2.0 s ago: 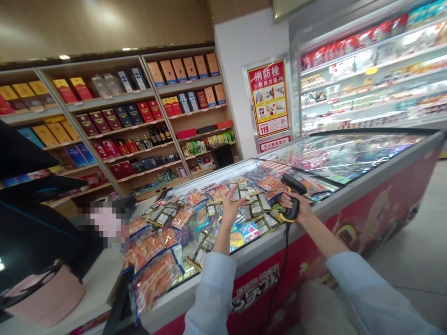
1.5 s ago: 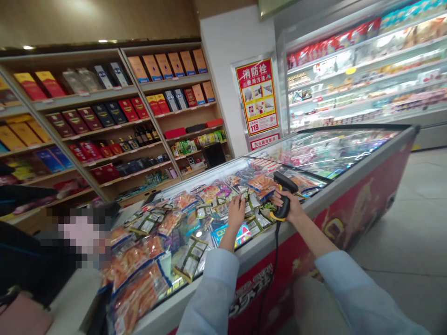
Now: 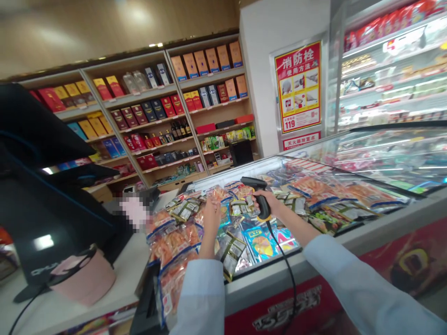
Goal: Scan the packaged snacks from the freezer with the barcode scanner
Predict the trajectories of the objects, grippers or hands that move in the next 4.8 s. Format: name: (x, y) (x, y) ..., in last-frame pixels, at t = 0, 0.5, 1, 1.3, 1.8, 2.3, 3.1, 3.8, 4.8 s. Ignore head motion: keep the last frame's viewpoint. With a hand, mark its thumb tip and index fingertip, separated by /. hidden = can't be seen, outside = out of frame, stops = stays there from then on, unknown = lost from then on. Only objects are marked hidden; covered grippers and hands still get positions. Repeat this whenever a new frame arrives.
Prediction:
black and yellow barcode scanner: (260, 195) (257, 199) (250, 208) (250, 213) (250, 215) (251, 214) (273, 188) (280, 188) (273, 192)
small clear snack packet: (214, 197) (225, 206) (198, 205) (190, 207) (189, 208) (187, 211) (250, 202) hidden hidden
left hand: (219, 202)/(216, 200) (233, 210)/(230, 205) (203, 202)/(199, 202) (194, 203)/(190, 206) (194, 203)/(190, 206) (192, 205)/(189, 206) (262, 211)/(259, 204) (268, 209)/(261, 202) (260, 211)/(250, 202)
right hand: (253, 195)/(256, 199) (250, 197)/(250, 198) (246, 208)/(247, 212) (245, 215)/(247, 218) (245, 218)/(246, 219) (246, 218)/(245, 219) (270, 182)/(270, 184) (278, 180)/(278, 185) (270, 184)/(272, 189)

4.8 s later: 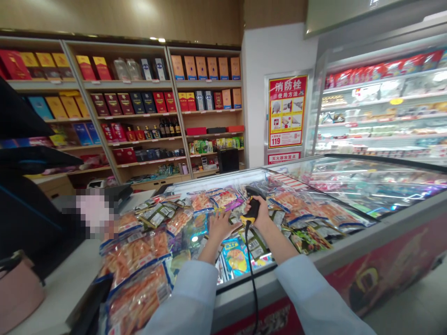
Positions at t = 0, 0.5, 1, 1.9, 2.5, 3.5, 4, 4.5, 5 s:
black and yellow barcode scanner: (254, 204) (250, 203) (243, 206) (237, 213) (241, 207) (257, 200) (257, 200) (258, 201) (252, 199)
small gold-edged snack packet: (225, 216) (225, 220) (206, 205) (195, 198) (194, 199) (236, 220) hidden hidden hidden
left hand: (239, 222)/(230, 211) (233, 232)/(220, 212) (209, 215)/(201, 192) (202, 206)/(186, 187) (204, 207)/(187, 189) (238, 228)/(238, 213) unknown
right hand: (252, 195)/(253, 200) (248, 196)/(248, 200) (239, 201)/(238, 203) (233, 208)/(231, 212) (238, 202)/(237, 206) (256, 194)/(256, 197) (257, 194)/(257, 196) (257, 194)/(257, 196) (248, 194)/(248, 197)

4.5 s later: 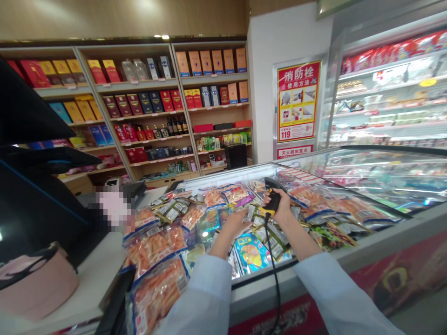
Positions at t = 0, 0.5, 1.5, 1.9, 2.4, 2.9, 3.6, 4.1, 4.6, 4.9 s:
black and yellow barcode scanner: (273, 196) (267, 194) (235, 197) (234, 198) (257, 188) (303, 188) (302, 182) (226, 198) (226, 206) (228, 203)
clear orange snack packet: hidden (212, 198) (199, 189) (197, 188) (209, 176) (266, 210) stops
right hand: (271, 189)/(272, 191) (263, 189)/(262, 192) (228, 194)/(229, 196) (228, 197)/(228, 199) (251, 183)/(248, 185) (298, 181)/(294, 181) (295, 177)/(292, 177) (222, 191)/(221, 194) (219, 201)/(219, 203) (222, 199)/(222, 201)

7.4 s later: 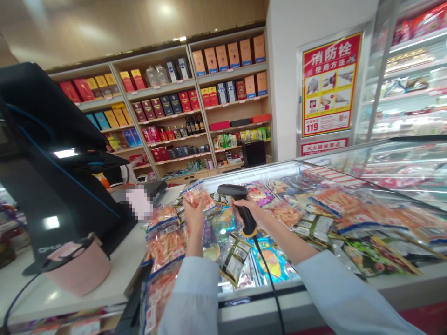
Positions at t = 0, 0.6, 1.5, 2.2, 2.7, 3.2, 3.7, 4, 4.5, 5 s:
black and yellow barcode scanner: (241, 206) (307, 184) (379, 229) (383, 229) (339, 202) (240, 202) (240, 205) stops
blue-edged orange snack packet: (198, 196) (221, 183) (304, 226) (306, 226) (301, 231) stops
green and white snack packet: hidden hidden hidden hidden hidden hidden (191, 201) (192, 200) (191, 198) (181, 209)
left hand: (202, 196)/(191, 196) (228, 189)/(211, 178) (300, 235)/(295, 210) (294, 227)/(288, 205) (243, 199)/(223, 170) (192, 207)/(183, 192) (199, 216)/(190, 204) (203, 212)/(195, 205) (200, 202)/(198, 203) (164, 202)/(176, 195)
right hand: (236, 202)/(234, 204) (300, 178)/(294, 177) (377, 223)/(368, 220) (381, 223)/(370, 219) (336, 199)/(325, 193) (236, 197)/(233, 196) (237, 199)/(234, 200) (236, 202)/(232, 202) stops

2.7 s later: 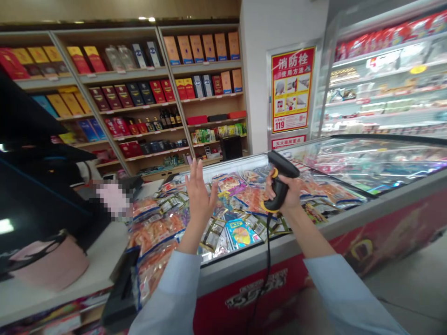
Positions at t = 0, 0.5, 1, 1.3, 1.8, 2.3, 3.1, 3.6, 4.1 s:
black and yellow barcode scanner: (280, 180) (216, 188) (216, 191) (215, 193) (215, 193) (216, 194) (216, 195) (209, 199) (209, 199)
green and white snack packet: hidden hidden (171, 194) (172, 193) (170, 190) (161, 201) (170, 195) stops
left hand: (216, 182)/(200, 160) (172, 198)/(163, 185) (180, 207)/(170, 197) (183, 202)/(175, 197) (180, 193)/(178, 195) (142, 195)/(155, 188) (162, 192)/(161, 186) (172, 193)/(167, 186) (176, 195)/(167, 184)
right hand: (278, 177)/(273, 175) (212, 184)/(209, 184) (213, 187)/(211, 188) (212, 189)/(209, 190) (213, 189)/(208, 191) (213, 189)/(209, 191) (211, 191)/(208, 192) (203, 200)/(205, 203) (203, 201)/(204, 203)

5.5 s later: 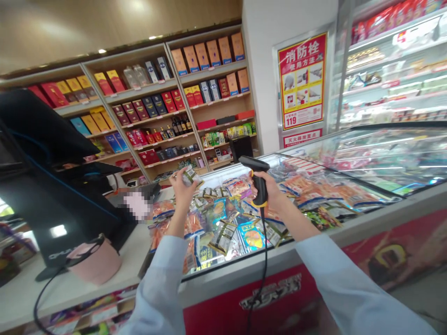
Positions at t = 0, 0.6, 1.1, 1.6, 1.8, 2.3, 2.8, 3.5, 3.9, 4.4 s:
black and yellow barcode scanner: (258, 179) (325, 202) (331, 204) (326, 203) (319, 203) (267, 208) (239, 197) (237, 198) stops
green and white snack packet: (189, 177) (276, 197) (278, 195) (277, 192) (277, 192) hidden hidden hidden hidden hidden
left hand: (196, 181)/(188, 169) (275, 210)/(267, 194) (274, 214)/(267, 199) (278, 201)/(268, 189) (264, 197)/(250, 183) (194, 203)/(182, 188) (192, 209)/(189, 209) (196, 208)/(193, 211) (191, 203)/(192, 203) (188, 196)/(186, 200)
right hand: (254, 174)/(252, 178) (319, 196)/(317, 200) (327, 199)/(322, 202) (322, 197)/(317, 199) (316, 199)/(311, 200) (262, 204)/(260, 205) (234, 193)/(236, 199) (233, 195)/(233, 199) (230, 197)/(229, 200) (230, 198)/(230, 202)

